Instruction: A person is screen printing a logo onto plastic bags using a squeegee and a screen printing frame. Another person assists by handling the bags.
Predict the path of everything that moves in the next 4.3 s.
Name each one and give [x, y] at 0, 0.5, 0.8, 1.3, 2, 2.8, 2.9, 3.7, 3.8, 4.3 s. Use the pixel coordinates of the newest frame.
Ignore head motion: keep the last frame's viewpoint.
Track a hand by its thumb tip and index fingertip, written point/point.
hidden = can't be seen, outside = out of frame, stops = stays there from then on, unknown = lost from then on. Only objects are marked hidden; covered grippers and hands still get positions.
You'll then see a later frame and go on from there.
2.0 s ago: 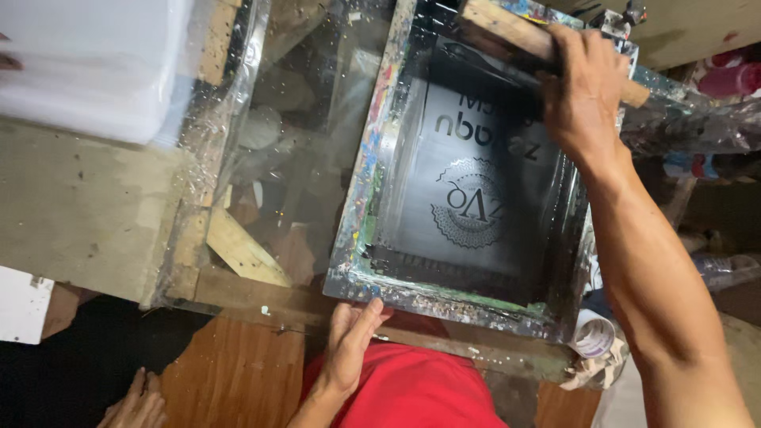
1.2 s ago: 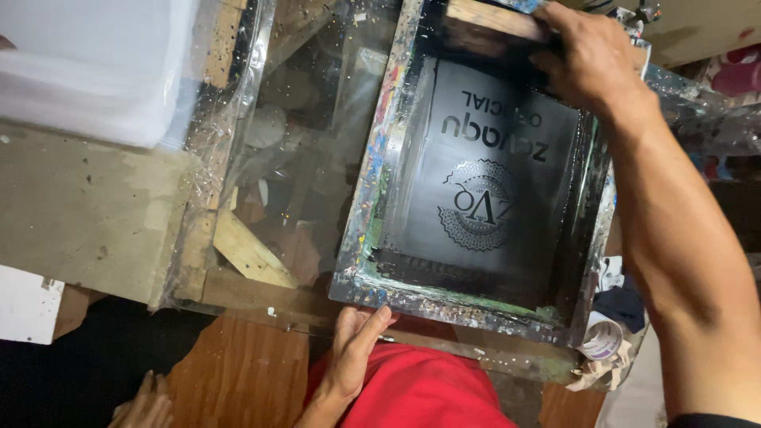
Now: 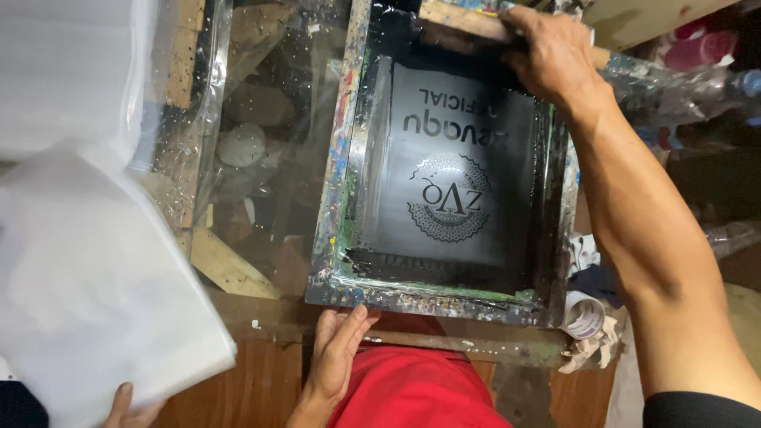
wooden squeegee: [511, 33] [509, 46] [524, 129] [435, 306] [415, 295] [422, 299] stops
screen printing frame: [452, 157] [452, 155] [455, 159] [463, 175] [457, 159] [450, 165] [446, 166] [428, 174] stops
black ink bottle: hidden [743, 138] [743, 138] [743, 138] [742, 121] [599, 116] [554, 92] [539, 24] [518, 17] [583, 12]
left hand: [360, 318]/[351, 329] [368, 319]/[350, 334] [387, 325]/[354, 335] [380, 308]/[388, 297] [378, 302]/[367, 280] [388, 304]/[389, 297] [391, 305]/[382, 286] [391, 306]/[402, 310] [389, 306]/[399, 311] [389, 304]/[394, 300]
right hand: [509, 65]/[504, 21] [506, 77]/[501, 39] [538, 161]/[521, 116] [415, 373]/[423, 319] [650, 135]/[724, 127] [594, 163]/[629, 108] [562, 145]/[587, 80] [577, 27]/[557, 17] [558, 20]/[538, 12] [612, 25]/[605, 20]

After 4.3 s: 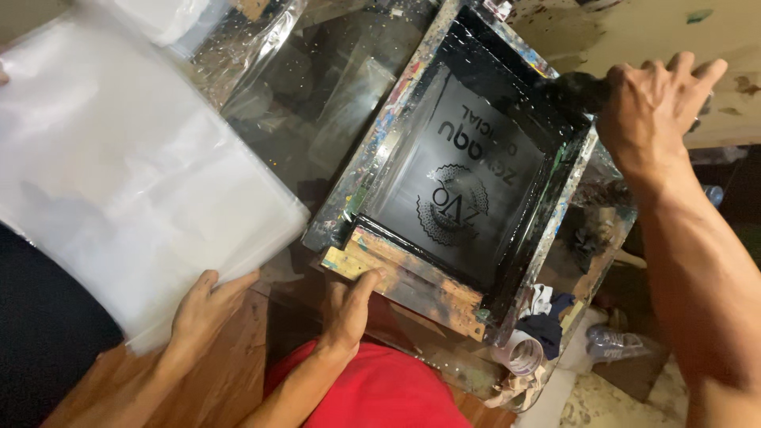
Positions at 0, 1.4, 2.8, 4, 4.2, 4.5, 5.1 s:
wooden squeegee: [408, 284] [408, 287] [402, 286] [393, 287] [392, 286] [393, 286] [409, 288]
screen printing frame: [460, 170] [472, 170] [476, 178] [467, 175] [467, 172] [468, 171] [476, 173]
black ink bottle: [618, 100] [605, 112] [597, 144] [701, 223] [719, 212] stops
clear plastic bottle with blue cap: [704, 194] [704, 194] [704, 194] [704, 194] [704, 194] [704, 194] [613, 139]
left hand: [380, 276]/[380, 277] [377, 279]/[374, 261] [368, 279]/[365, 268] [357, 279]/[359, 273] [360, 279]/[355, 264] [358, 279]/[360, 277] [377, 281]/[372, 264]
right hand: [632, 120]/[627, 115] [599, 117]/[597, 109] [557, 178]/[600, 159] [662, 202]/[690, 215] [649, 219]/[710, 240] [604, 213]/[660, 223] [594, 164]/[619, 127]

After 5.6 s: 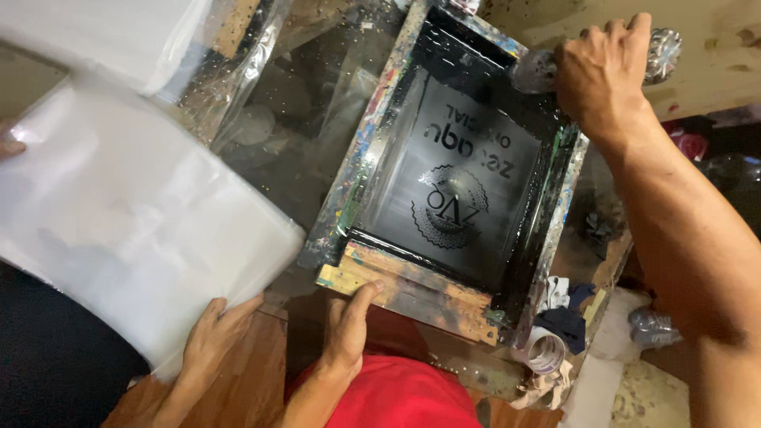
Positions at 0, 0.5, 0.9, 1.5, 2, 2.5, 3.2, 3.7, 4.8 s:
screen printing frame: [454, 169] [450, 168] [454, 166] [455, 165] [460, 166] [464, 174] [471, 183] [464, 179] [478, 184]
clear plastic bottle with blue cap: [597, 64] [612, 67] [578, 46] [638, 76] [641, 93] [630, 95] [622, 146] [716, 167] [707, 203]
left hand: [379, 291]/[383, 290] [380, 293]/[385, 286] [379, 291]/[381, 283] [380, 291]/[381, 282] [380, 290]/[383, 293] [378, 290]/[374, 270] [370, 288]/[367, 275] [363, 288]/[358, 273] [373, 287]/[369, 281]
right hand: [581, 76]/[584, 87] [589, 79]/[596, 90] [566, 57]/[561, 64] [613, 78]/[621, 98] [613, 95]/[628, 119] [595, 96]/[601, 112] [597, 156]/[604, 136] [650, 174]/[722, 179] [442, 353]/[467, 313]

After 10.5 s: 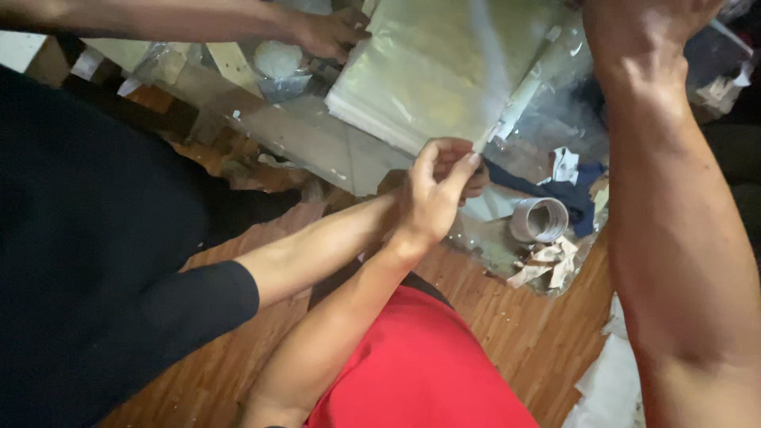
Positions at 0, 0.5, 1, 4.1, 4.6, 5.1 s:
stack of plastic bags: [440, 65] [434, 67] [443, 71] [427, 83] [426, 78] outside
left hand: [476, 164]/[471, 157] [471, 109]/[456, 96] [396, 0]/outside [376, 129]/[366, 39] [379, 126]/[364, 39] [376, 105]/[358, 32]

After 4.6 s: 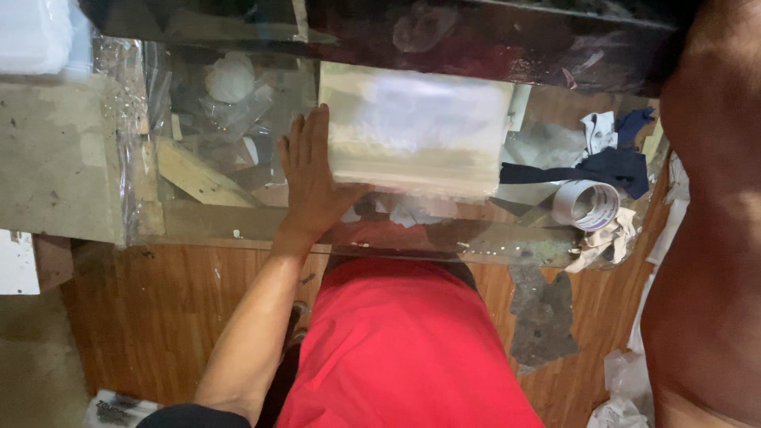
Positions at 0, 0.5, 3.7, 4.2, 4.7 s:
stack of plastic bags: [414, 131] [393, 71] stops
clear plastic bag with logo: hidden hidden [411, 67] [316, 99] [95, 124]
left hand: [382, 193]/[326, 115] [383, 236]/[324, 153] [339, 146]/[321, 138] [216, 168]/[213, 159] [67, 259]/[49, 259]

